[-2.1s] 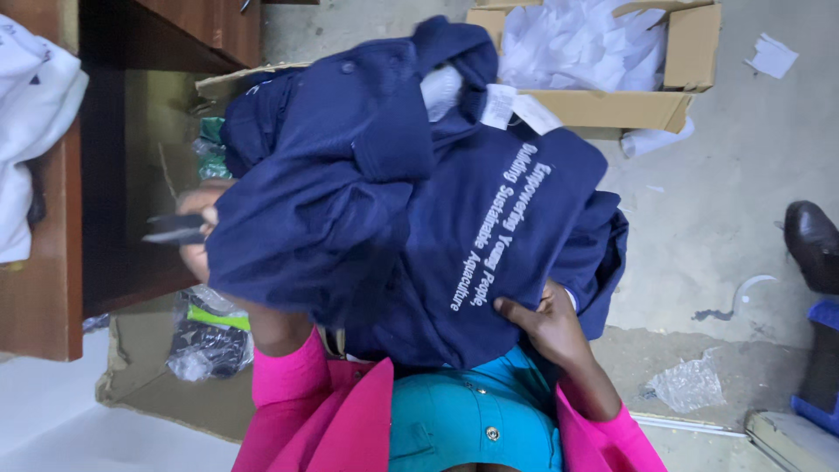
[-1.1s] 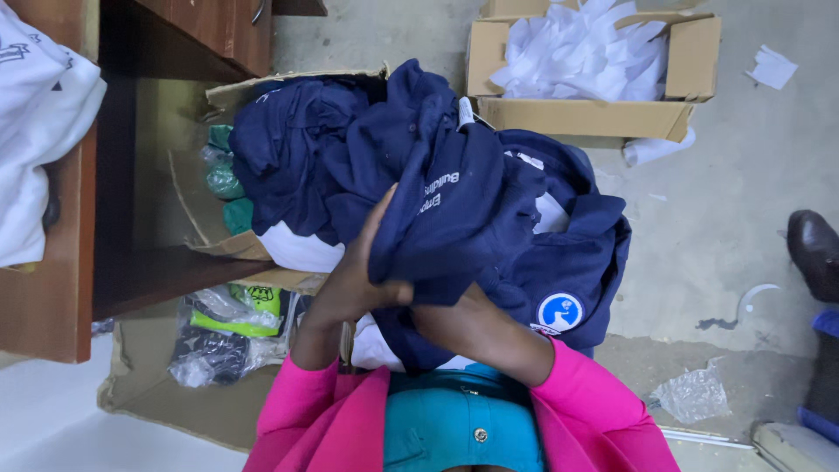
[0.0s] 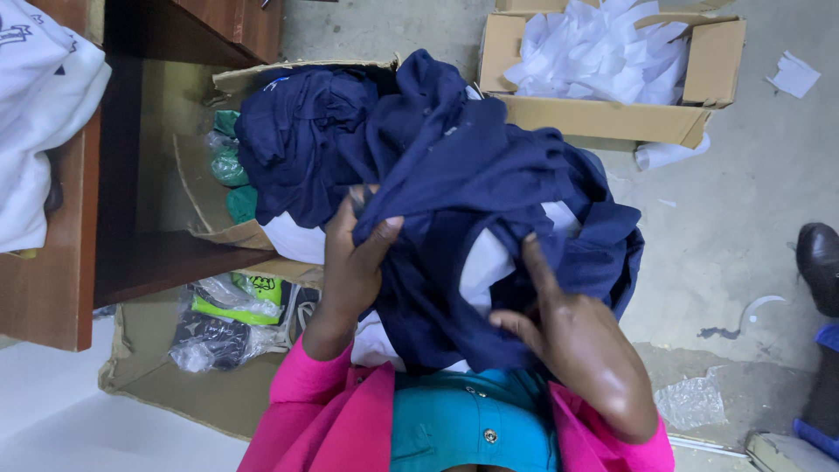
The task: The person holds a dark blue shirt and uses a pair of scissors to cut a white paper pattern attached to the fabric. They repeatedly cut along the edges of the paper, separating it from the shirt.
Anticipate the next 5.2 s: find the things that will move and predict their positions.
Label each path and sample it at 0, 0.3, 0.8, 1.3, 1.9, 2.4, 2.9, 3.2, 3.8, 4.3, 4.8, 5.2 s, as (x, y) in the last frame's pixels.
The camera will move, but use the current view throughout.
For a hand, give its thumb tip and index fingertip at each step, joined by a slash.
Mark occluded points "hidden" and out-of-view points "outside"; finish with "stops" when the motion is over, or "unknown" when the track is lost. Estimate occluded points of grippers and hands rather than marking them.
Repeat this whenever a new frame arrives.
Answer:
navy polo shirt with white lettering: (465, 210) (494, 227) (503, 196) (531, 212) (528, 211) (639, 259) stops
navy polo shirt with white lettering: (304, 138) (304, 138) (304, 138) (251, 145) (236, 149) (351, 235) (462, 214) (462, 215) (482, 242) (475, 219) (471, 225) (485, 209)
small pink thread snips: (363, 199) hidden hidden hidden (232, 178) hidden hidden hidden hidden (494, 355) (481, 259) (499, 237)
left hand: (397, 224)/(393, 210) (513, 340)/(516, 293) (561, 418)/(570, 375) (328, 153)/(317, 146) (289, 179)/(273, 165) (528, 361)/(516, 355) (413, 360)/(422, 265) (389, 301)/(393, 290) (566, 441)/(597, 432) (498, 353)/(514, 343) (483, 283)/(499, 233) (503, 254)/(518, 235)
right hand: (498, 327)/(530, 243) (627, 316)/(625, 357) (541, 283)/(541, 246) (530, 290)/(578, 291) (477, 270)/(464, 251) (488, 253)/(485, 246) (649, 237)/(618, 215) (627, 284)/(607, 302) (547, 275)/(541, 245) (539, 265)/(540, 234) (523, 280)/(545, 249) (547, 270)/(559, 250)

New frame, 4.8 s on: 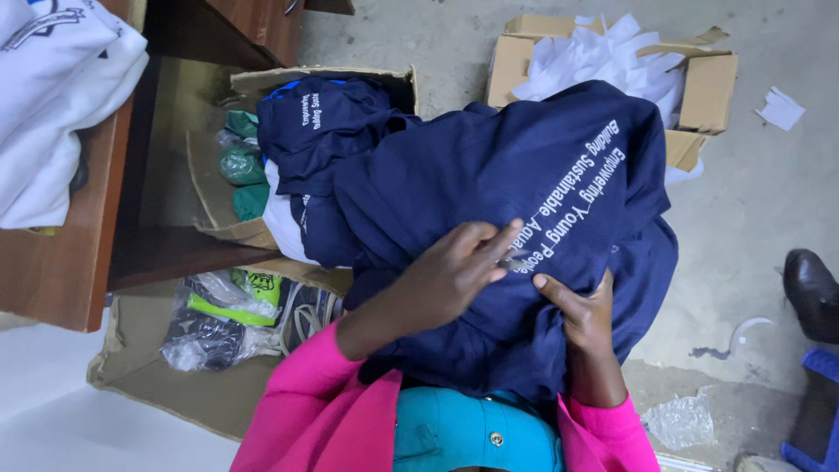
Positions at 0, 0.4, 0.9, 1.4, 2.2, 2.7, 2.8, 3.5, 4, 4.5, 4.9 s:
navy polo shirt with white lettering: (505, 223) (514, 212) (515, 214) (516, 213) (515, 214) (508, 222) (509, 222) (522, 205) (518, 202) (513, 216) (515, 218)
small pink thread snips: (506, 260) (522, 241) (526, 240) (527, 237) (516, 218) (521, 226) (521, 225) (514, 222) (529, 253) (536, 244) (535, 243)
left hand: (506, 283)/(524, 236) (524, 257)/(541, 239) (526, 255)/(538, 246) (530, 254)/(542, 241) (515, 236)/(528, 215) (519, 239)/(532, 225) (517, 238)/(529, 226) (512, 237)/(522, 220) (529, 266)/(538, 245) (536, 263)/(552, 241) (533, 259)/(552, 241)
right hand: (539, 285)/(562, 256) (563, 276)/(575, 257) (568, 279)/(582, 263) (562, 287)/(574, 265) (572, 289)/(579, 261) (599, 320)/(592, 300) (602, 320)/(593, 301) (635, 264)/(595, 252) (663, 248)/(597, 247) (591, 268)/(600, 279) (592, 265)/(599, 275)

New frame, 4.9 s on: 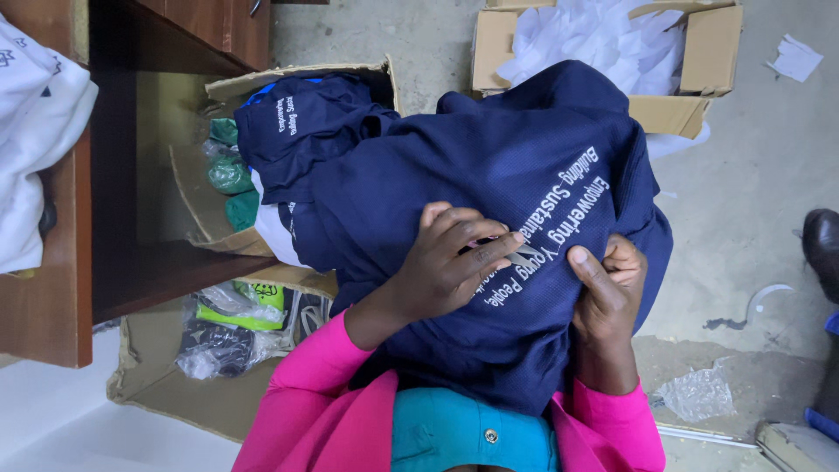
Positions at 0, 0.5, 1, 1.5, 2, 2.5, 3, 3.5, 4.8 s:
small pink thread snips: (509, 250) (512, 249) (517, 250) (515, 249) (516, 251) (532, 250) (527, 250) (538, 286) (498, 215)
left hand: (508, 267)/(525, 248) (507, 268)/(524, 249) (512, 267)/(528, 251) (507, 263)/(521, 249) (511, 262)/(524, 247) (529, 266)/(540, 244) (522, 260)/(533, 244) (533, 295)/(546, 279) (499, 226)/(513, 210)
right hand: (579, 261)/(588, 270) (576, 262)/(587, 270) (575, 262)/(584, 271) (570, 266)/(579, 274) (570, 266)/(581, 277) (583, 259)/(590, 277) (577, 273)/(587, 294) (638, 195)/(592, 188) (575, 229)/(581, 233)

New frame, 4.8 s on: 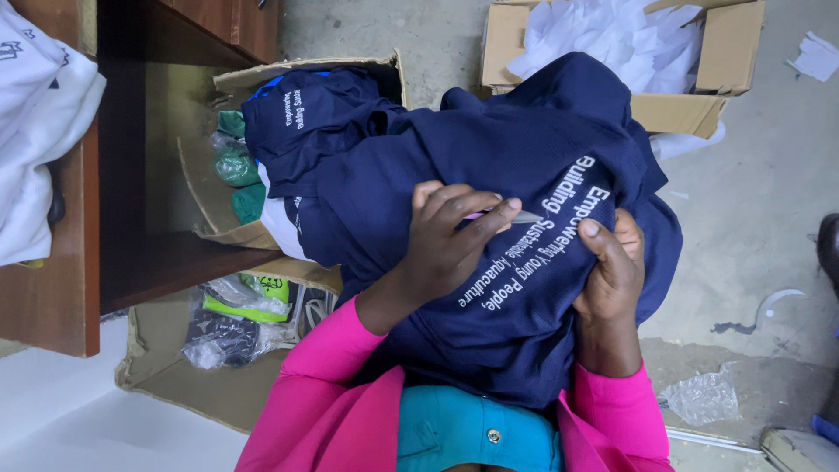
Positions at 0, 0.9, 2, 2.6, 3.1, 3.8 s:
small pink thread snips: (506, 216) (487, 312) (493, 275) (498, 273) (501, 271) (494, 278)
left hand: (507, 228)/(522, 212) (478, 320)/(496, 303) (494, 290)/(508, 273) (495, 287)/(509, 273) (498, 278)/(510, 271) (489, 293)/(503, 276)
right hand: (584, 232)/(590, 235) (558, 314)/(569, 278) (555, 301)/(558, 292) (559, 301)/(564, 292) (561, 298)/(569, 292) (563, 300)/(571, 287)

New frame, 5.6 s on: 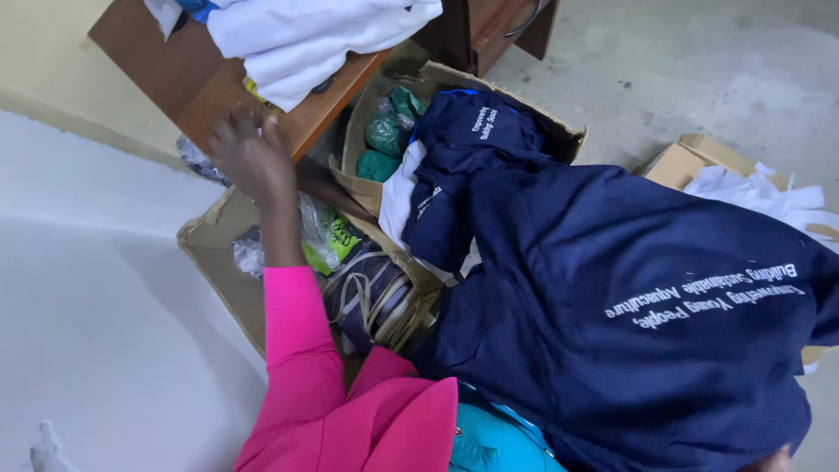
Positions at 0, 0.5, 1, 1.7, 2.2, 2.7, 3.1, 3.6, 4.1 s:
navy polo shirt with white lettering: hidden (632, 308) (637, 318) (645, 302) (645, 302) (645, 302) (645, 302) (648, 302) (660, 301)
large black-handled scissors: (323, 84) (366, 132) (429, 201) (720, 397) (763, 400) (738, 377) (707, 318) (729, 390) (601, 226)
left hand: (274, 129)/(255, 126) (351, 114)/(340, 91) (440, 259)/(462, 280) (622, 312)/(617, 312) (624, 392)/(627, 345) (667, 404)/(669, 352) (623, 334)/(617, 318) (673, 455)/(664, 367) (579, 326)/(569, 290)

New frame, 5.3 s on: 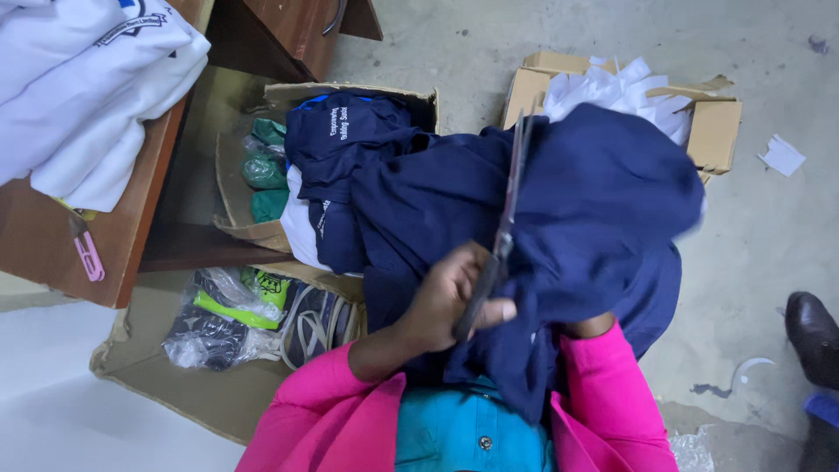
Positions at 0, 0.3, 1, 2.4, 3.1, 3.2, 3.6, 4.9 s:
navy polo shirt with white lettering: (537, 236) (518, 230) (455, 227) (468, 226) (508, 219) (506, 218) (498, 220) (507, 214)
large black-handled scissors: (503, 239) (417, 163) (486, 225) (485, 168) (447, 313) (428, 357) (442, 335) (507, 304)
white backing paper sheet: hidden (478, 278) (550, 199) (603, 194) (619, 229) (615, 222) (612, 223) (639, 265)
left hand: (518, 324)/(501, 284) (453, 213)/(425, 195) (506, 261)/(488, 242) (483, 237)/(467, 199) (428, 349)/(421, 334) (396, 384)/(398, 365) (397, 397)/(404, 363) (467, 363)/(462, 337)
right hand: (501, 301)/(501, 293) (522, 330)/(525, 329) (640, 231)/(657, 243) (514, 286)/(497, 286) (550, 286)/(545, 279) (553, 290)/(550, 284) (547, 288)/(536, 287) (519, 335)/(516, 322)

